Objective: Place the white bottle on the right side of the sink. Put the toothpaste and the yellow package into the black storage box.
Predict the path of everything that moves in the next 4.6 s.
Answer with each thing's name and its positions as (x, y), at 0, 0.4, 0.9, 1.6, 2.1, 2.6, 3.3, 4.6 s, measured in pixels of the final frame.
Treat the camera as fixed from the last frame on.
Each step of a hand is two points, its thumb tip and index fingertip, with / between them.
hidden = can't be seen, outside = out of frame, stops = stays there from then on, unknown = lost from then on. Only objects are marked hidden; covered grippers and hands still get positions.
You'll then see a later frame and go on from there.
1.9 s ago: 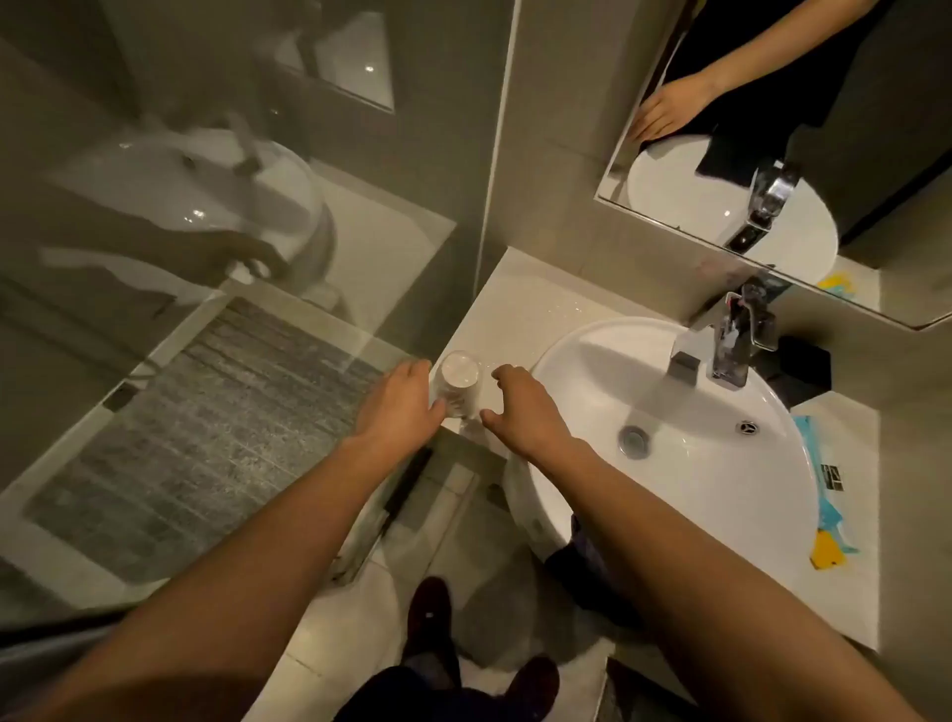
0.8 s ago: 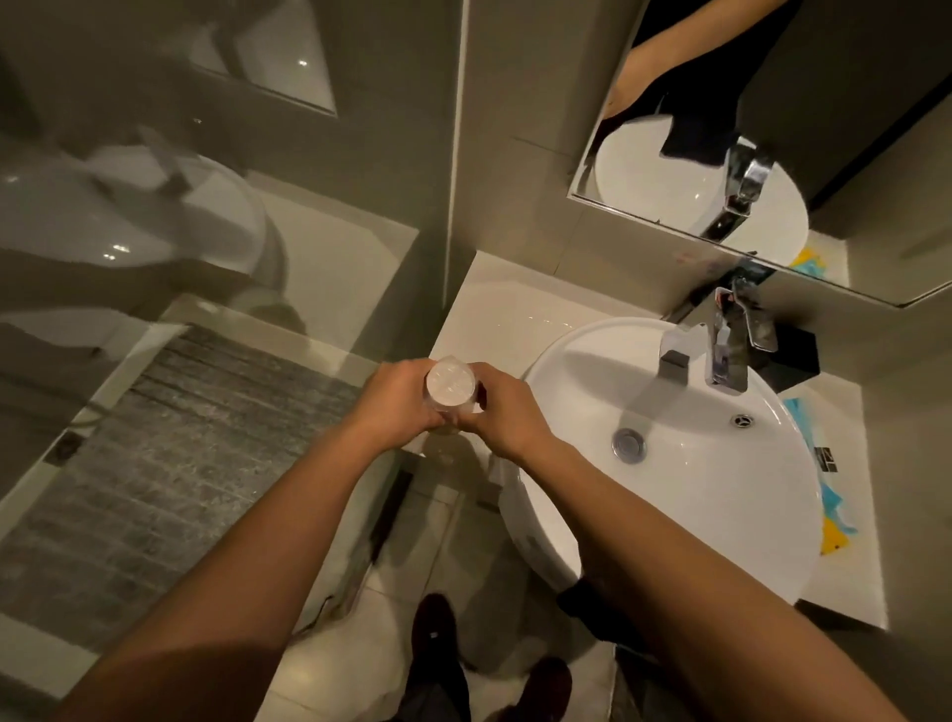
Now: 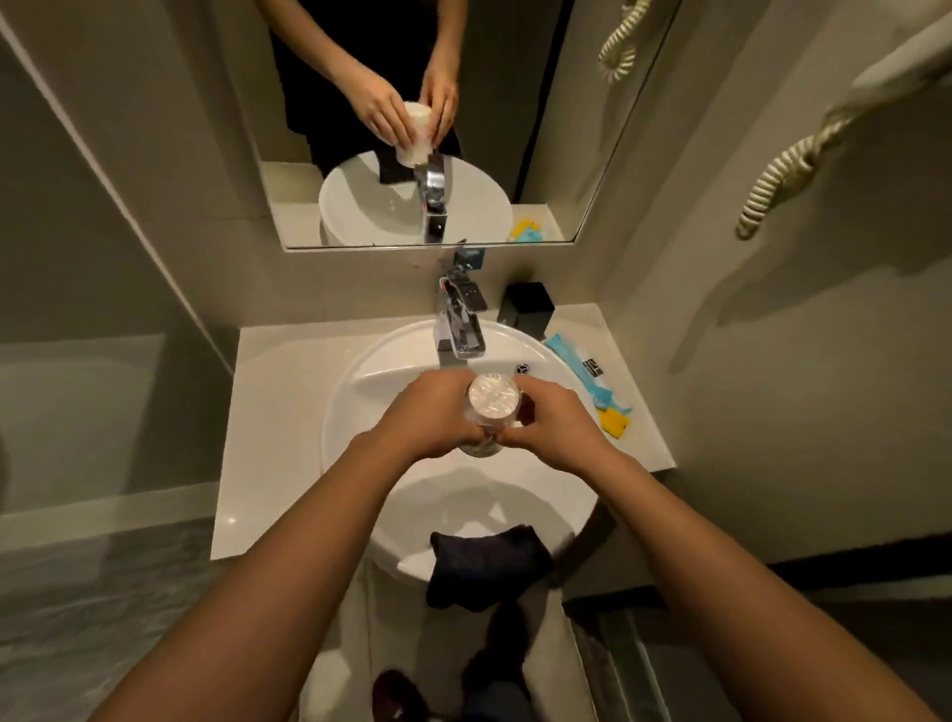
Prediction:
white plastic-wrapped cup: (492, 405) (599, 348) (620, 275) (600, 280) stops
long white packet with black label: (592, 368) (592, 368) (592, 368) (592, 368) (592, 368) (592, 368) (594, 368) (546, 244)
left hand: (495, 438)/(485, 401) (594, 372)/(582, 347) (612, 299)/(607, 272) (589, 296)/(589, 291) (594, 302)/(590, 299) (562, 331)/(559, 295) (520, 361)/(485, 330) (518, 354)/(485, 325)
right hand: (488, 434)/(494, 391) (596, 384)/(602, 349) (610, 304)/(616, 279) (591, 303)/(593, 294) (594, 309)/(600, 305) (602, 351)/(612, 342) (602, 380)/(610, 368) (547, 258)/(553, 254)

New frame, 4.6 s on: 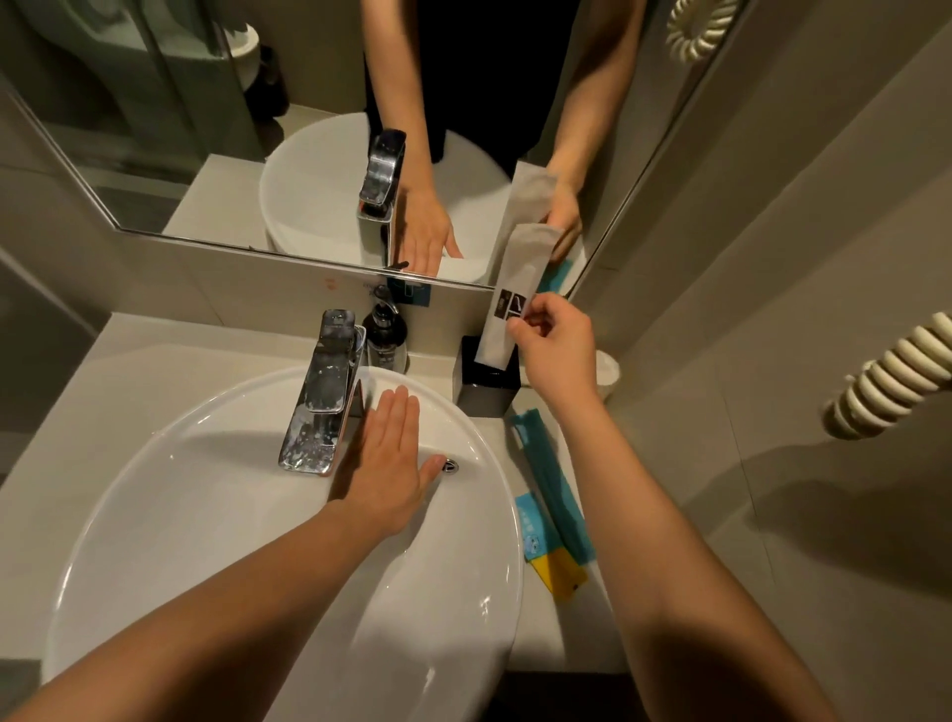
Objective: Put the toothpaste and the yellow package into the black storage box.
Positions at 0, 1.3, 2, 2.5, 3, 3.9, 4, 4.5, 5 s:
long white packet with black label: (513, 301) (482, 341) stops
long blue packet: (550, 479) (550, 479) (565, 471) (541, 305) (518, 324) stops
small blue sachet: (533, 525) (533, 525) (533, 525) (533, 525) (533, 525) (533, 525) (533, 525) (536, 518) (519, 362)
right hand: (513, 321)/(518, 321) (553, 408)/(554, 399) (562, 463)/(564, 466) (538, 317)/(541, 312) (515, 339)/(518, 338) (555, 461)/(561, 451) (546, 500)/(556, 496) (542, 519)/(554, 519) (531, 376)/(542, 367)

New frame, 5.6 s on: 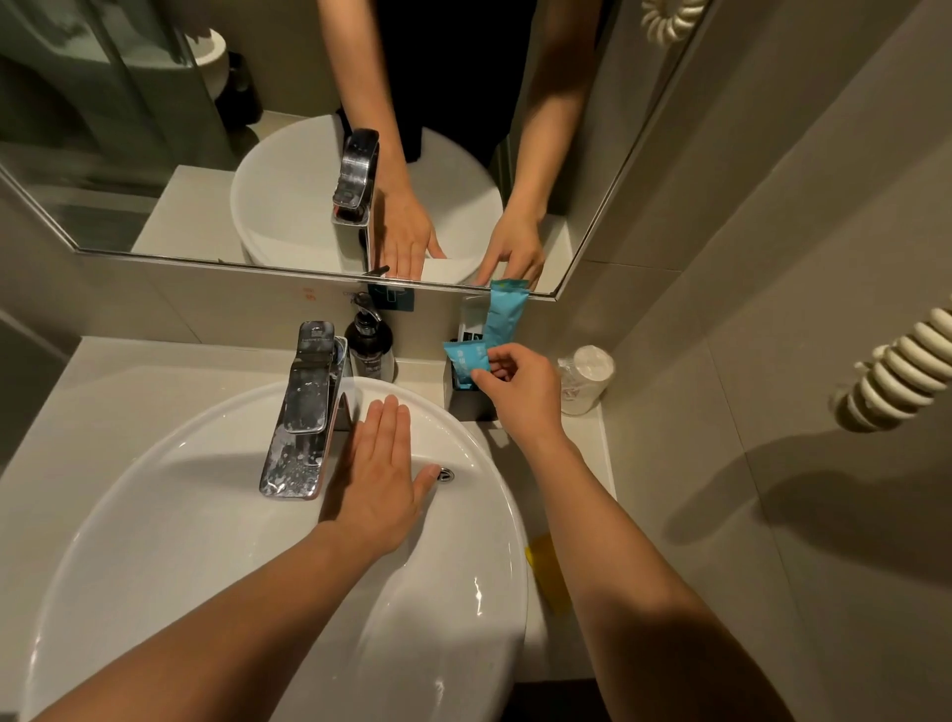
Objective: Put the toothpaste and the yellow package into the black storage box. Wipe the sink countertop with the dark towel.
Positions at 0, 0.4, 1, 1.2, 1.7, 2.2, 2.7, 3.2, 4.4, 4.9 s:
small blue sachet: (469, 362) (474, 386) hidden hidden hidden hidden hidden hidden hidden hidden
small yellow sachet: (549, 570) (549, 570) (548, 574) (548, 574) (526, 378) (472, 367) stops
left hand: (437, 459)/(401, 401) (436, 459)/(399, 402) (433, 461)/(398, 405) (433, 460)/(398, 404) (435, 460)/(398, 403) (435, 458)/(399, 401) (435, 461)/(398, 404) (375, 551)/(367, 500) outside outside
right hand: (477, 370)/(487, 357) (510, 385)/(518, 371) (553, 564)/(569, 556) (554, 566)/(565, 562) (547, 393)/(551, 393) (493, 367)/(489, 360) (495, 383)/(500, 369) (434, 546)/(446, 524) outside outside

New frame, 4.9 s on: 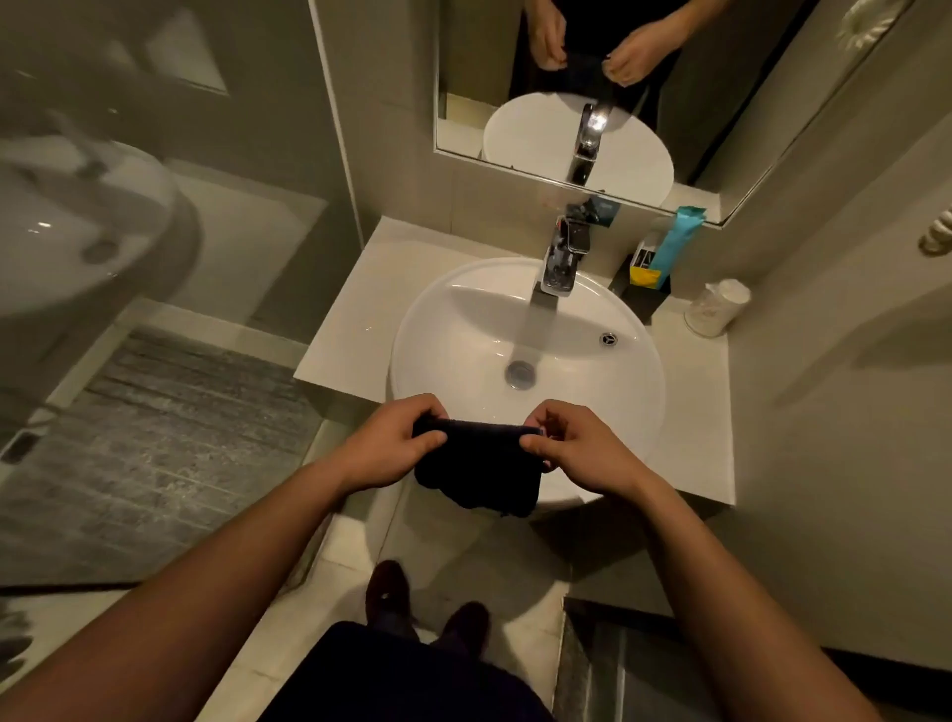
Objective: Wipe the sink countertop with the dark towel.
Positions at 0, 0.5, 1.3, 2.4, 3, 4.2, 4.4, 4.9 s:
dark towel: (480, 464) (380, 354) (373, 258) (413, 257) (407, 257) (365, 341) (359, 359) (342, 382)
left hand: (443, 433)/(445, 432) (330, 326)/(333, 320) (327, 210)/(328, 205) (419, 235)/(394, 213) (426, 243)/(398, 221) (369, 335)/(361, 311) (358, 353)/(352, 327) (329, 366)/(334, 356)
right hand: (527, 439)/(530, 440) (435, 322)/(440, 322) (406, 213)/(407, 217) (458, 258)/(488, 247) (475, 276)/(521, 265) stops

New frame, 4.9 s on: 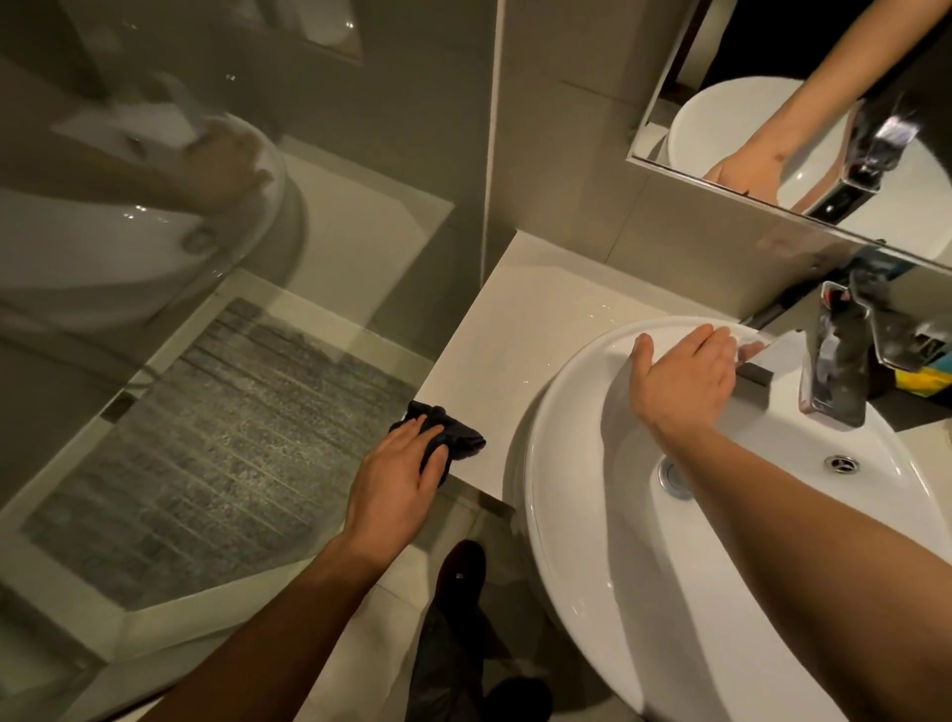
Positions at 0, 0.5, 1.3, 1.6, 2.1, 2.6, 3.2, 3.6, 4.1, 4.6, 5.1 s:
dark towel: (440, 436) (531, 291) (588, 283) (567, 299) (513, 366) (476, 451) (513, 356) (616, 276) (645, 302) (608, 314) (540, 352)
left hand: (438, 444)/(442, 423) (526, 294)/(536, 283) (601, 308)/(609, 282) (576, 319)/(587, 296) (521, 390)/(534, 368) (481, 480)/(498, 454) (498, 356)/(523, 336) (609, 270)/(627, 265) (641, 316)/(658, 313) (609, 332)/(624, 333) (549, 373)/(564, 354)

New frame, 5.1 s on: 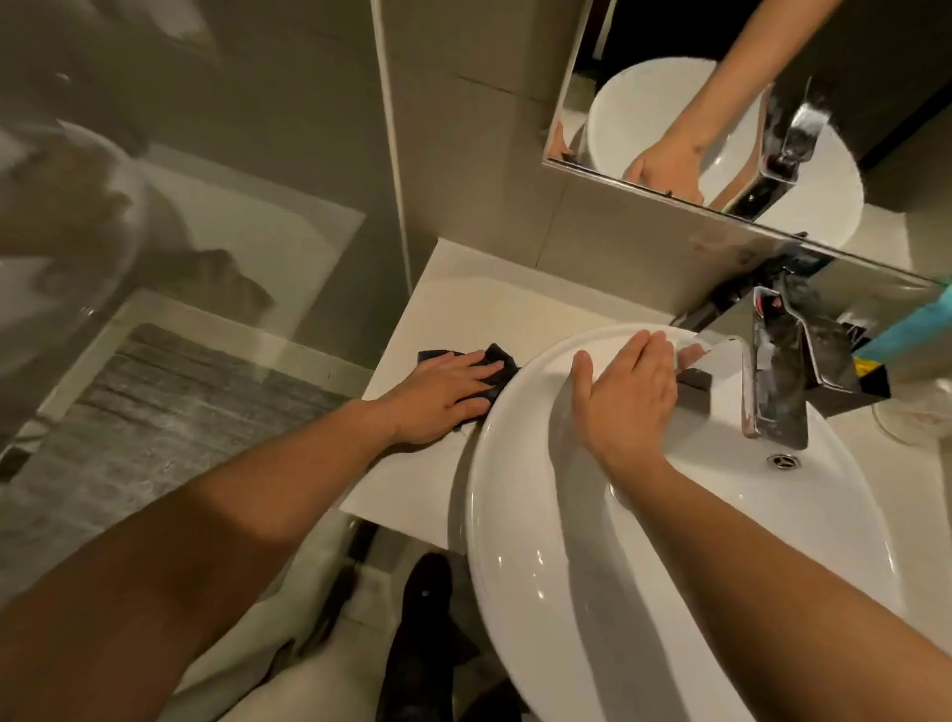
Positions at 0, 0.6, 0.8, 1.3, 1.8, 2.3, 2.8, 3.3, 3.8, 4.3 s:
dark towel: (476, 375) (431, 467) (424, 495) (434, 555) (456, 720) outside outside outside outside outside
left hand: (487, 399)/(503, 373) (452, 497)/(460, 463) (446, 524)/(451, 489) (439, 582)/(437, 534) (451, 718)/(459, 641) outside outside outside outside/(593, 677) outside/(647, 688)
right hand: (588, 359)/(651, 341) (585, 359)/(650, 336) (580, 382)/(638, 347) (487, 581)/(490, 527) (482, 709)/outside outside/(627, 717) outside outside outside outside

